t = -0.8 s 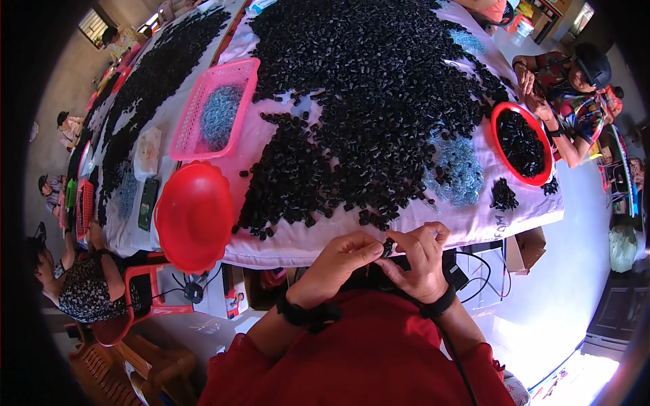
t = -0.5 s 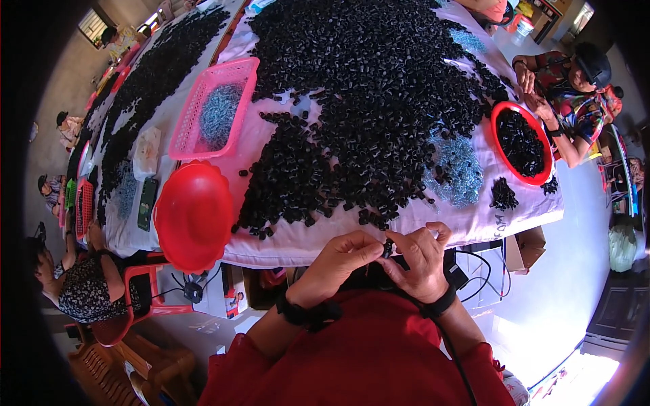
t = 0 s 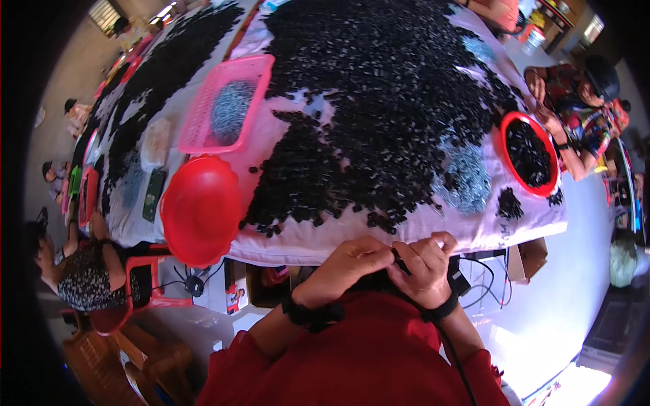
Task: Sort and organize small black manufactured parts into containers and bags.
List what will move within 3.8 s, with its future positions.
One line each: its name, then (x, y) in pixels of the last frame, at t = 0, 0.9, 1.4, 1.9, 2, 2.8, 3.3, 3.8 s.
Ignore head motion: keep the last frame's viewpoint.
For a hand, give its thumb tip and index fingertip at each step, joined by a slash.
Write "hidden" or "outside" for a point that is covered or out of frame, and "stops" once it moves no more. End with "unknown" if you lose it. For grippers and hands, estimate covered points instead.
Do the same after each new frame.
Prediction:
small black plastic part: (397, 259) (215, 216) stops
left hand: (389, 255)/(394, 258) (249, 213)/(258, 200) (306, 226)/(261, 206) (295, 213)/(255, 206) (292, 212)/(263, 202) (325, 199)/(304, 180) (288, 217)/(259, 208) (301, 213)/(288, 195)
right hand: (392, 265)/(397, 244) (413, 245)/(407, 235) (406, 242)/(415, 211) (397, 239)/(409, 203) (400, 238)/(410, 203) (379, 225)/(381, 193) (382, 221)/(380, 195) (383, 223)/(380, 199)

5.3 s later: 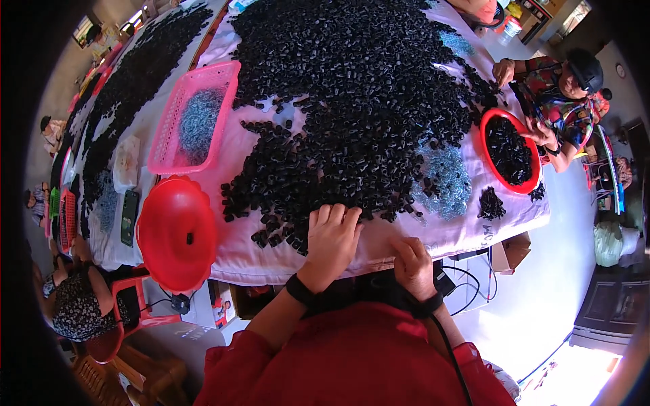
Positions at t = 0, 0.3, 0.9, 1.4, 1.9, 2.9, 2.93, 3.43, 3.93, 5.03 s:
small black plastic part: hidden hidden (361, 220) (348, 231) (365, 243) (378, 249) (379, 250) (381, 252) (383, 270) (371, 257)
left hand: (359, 228)/(359, 214) (353, 225)/(356, 214) (363, 229)/(357, 217) (354, 238)/(348, 219) (368, 251)/(372, 237) (373, 250)/(382, 245) (373, 250)/(382, 245) (374, 253)/(382, 245) (377, 268)/(385, 261) (365, 259)/(375, 250)
right hand: (404, 256)/(395, 243) (403, 257)/(395, 243) (402, 257)/(394, 242) (395, 244)/(392, 223) (422, 226)/(424, 223) (396, 250)/(398, 241) (395, 252)/(396, 242) (389, 255)/(387, 245) (403, 229)/(403, 218) (388, 235)/(388, 224)

